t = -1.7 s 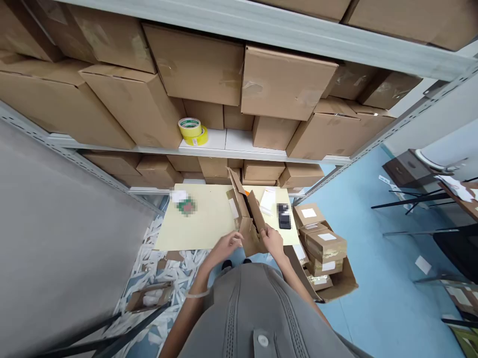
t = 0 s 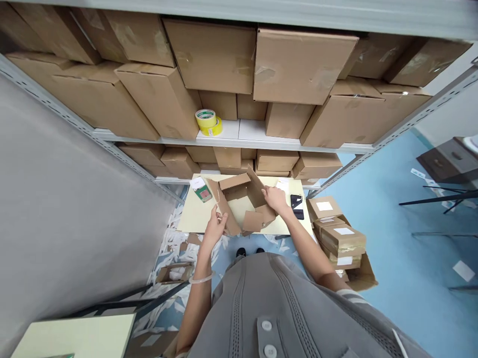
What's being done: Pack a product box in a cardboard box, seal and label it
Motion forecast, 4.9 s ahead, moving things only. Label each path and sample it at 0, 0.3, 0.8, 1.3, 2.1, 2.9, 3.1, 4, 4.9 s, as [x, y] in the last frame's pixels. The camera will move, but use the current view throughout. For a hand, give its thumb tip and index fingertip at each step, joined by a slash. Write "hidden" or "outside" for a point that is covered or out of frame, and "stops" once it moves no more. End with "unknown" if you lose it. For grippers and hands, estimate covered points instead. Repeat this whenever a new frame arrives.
brown cardboard shipping box: [241, 202] [244, 205] [248, 207] [249, 208] [247, 209] [247, 207] [246, 209] [240, 206] [236, 198]
left hand: [226, 214]/[217, 204] [209, 208]/[205, 203] [218, 214]/[222, 208] [226, 219]/[224, 207] [213, 217]/[220, 208] [226, 216]/[214, 206] [225, 216]/[215, 207] [212, 199]/[214, 195] [213, 188]/[214, 186]
right hand: [263, 190]/[265, 193] [262, 185]/[263, 188] [247, 185]/[248, 186] [279, 199]/[280, 194] [264, 205]/[269, 192] [275, 193]/[279, 183] [274, 188]/[267, 186] [265, 196]/[266, 188] [257, 183]/[258, 180]

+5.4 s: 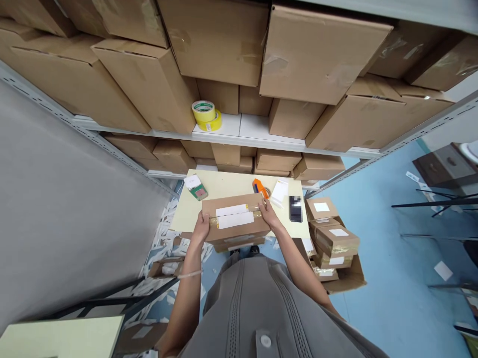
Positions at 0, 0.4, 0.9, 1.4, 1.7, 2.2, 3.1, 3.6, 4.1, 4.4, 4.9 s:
brown cardboard shipping box: [235, 220] [234, 214] [245, 217] [234, 219] [233, 218] [233, 219] [234, 217] [232, 219] stops
orange and blue tape dispenser: [261, 189] [261, 189] [261, 189] [261, 189] [261, 189] [261, 189] [254, 179] [240, 209] [233, 221] [231, 224] [218, 229]
left hand: [206, 213]/[207, 209] [208, 207]/[210, 206] [224, 208]/[223, 202] [209, 209]/[210, 204] [204, 209]/[207, 205] [240, 229]/[237, 211] [234, 230]/[235, 211] [241, 231]/[237, 211] [236, 203]/[242, 206] [235, 206]/[240, 210] [229, 209]/[229, 210]

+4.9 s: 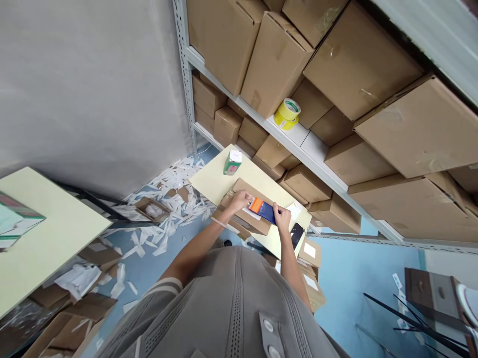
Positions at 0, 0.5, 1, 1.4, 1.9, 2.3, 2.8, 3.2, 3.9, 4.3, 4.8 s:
brown cardboard shipping box: [245, 211] [245, 211] [245, 209] [248, 208] [252, 209] [255, 210] [255, 209] [255, 209] [256, 210] [251, 209] [250, 208]
orange and blue tape dispenser: [262, 209] [256, 204] [258, 206] [258, 205] [259, 204] [292, 228] [284, 229] [280, 232] [275, 226] [275, 231] [275, 231]
left hand: [252, 198]/[251, 199] [224, 180]/[220, 182] [233, 188]/[230, 193] [228, 189]/[229, 182] [242, 193]/[247, 186] [241, 194]/[246, 186] [241, 194]/[245, 186] [242, 195]/[246, 187] [242, 195]/[246, 187] [236, 189]/[229, 178] [236, 187]/[237, 185]
right hand: [275, 203]/[274, 216] [270, 198]/[266, 206] [271, 200]/[268, 212] [272, 199]/[267, 212] [270, 196]/[269, 209] [305, 221]/[301, 233] [292, 222]/[294, 230] [288, 223]/[289, 230] [275, 232]/[277, 232] [279, 211]/[273, 209] unknown

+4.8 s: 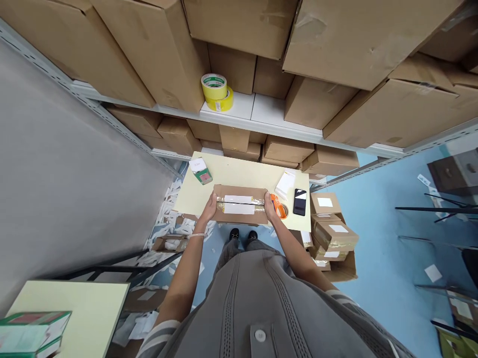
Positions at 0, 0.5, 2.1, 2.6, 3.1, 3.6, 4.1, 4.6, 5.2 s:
left hand: [215, 194]/[217, 190] [216, 194]/[222, 197] [212, 188]/[218, 191] [184, 222]/[182, 209] [176, 247]/[169, 234] [219, 224]/[218, 211] [236, 211]/[239, 197] [230, 231]/[241, 224] [231, 233]/[231, 226]

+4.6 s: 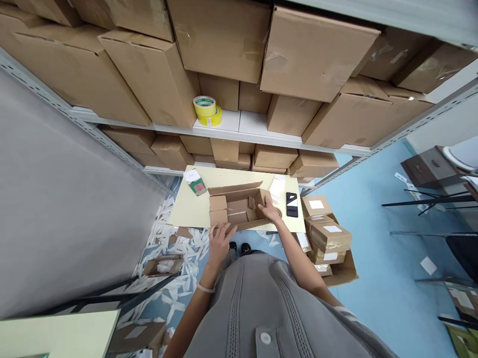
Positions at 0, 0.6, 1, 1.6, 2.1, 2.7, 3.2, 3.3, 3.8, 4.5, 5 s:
brown cardboard shipping box: [238, 207] [234, 219] [226, 225] [182, 330] outside outside outside outside outside outside outside
left hand: [226, 236]/[237, 227] [227, 238]/[227, 231] [216, 249]/[198, 244] outside outside unknown
right hand: [260, 205]/[265, 196] [260, 206]/[262, 201] [246, 207]/[247, 200] [181, 295]/[183, 278] outside/[117, 342] outside outside outside outside outside outside

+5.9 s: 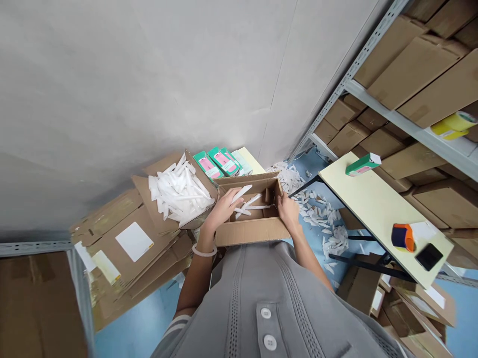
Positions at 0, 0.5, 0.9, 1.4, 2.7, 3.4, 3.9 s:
brown cardboard shipping box: [249, 207] [250, 207] [250, 208] [249, 210] [248, 163] [252, 167] [249, 167]
handful of white packing strips: [243, 199] [248, 209] stops
handful of white packing strips: hidden hidden hidden [185, 189] [242, 169] hidden hidden
left hand: [242, 198]/[246, 189] [222, 198]/[222, 187] [197, 201]/[198, 184] [191, 199]/[196, 197] [250, 157]/[252, 138] [195, 189]/[185, 175] [192, 199]/[196, 189]
right hand: [280, 197]/[282, 197] [279, 198]/[282, 198] [279, 197]/[281, 197] [278, 198]/[280, 198] [284, 161]/[284, 164] [289, 167]/[290, 168] [285, 167]/[286, 167]

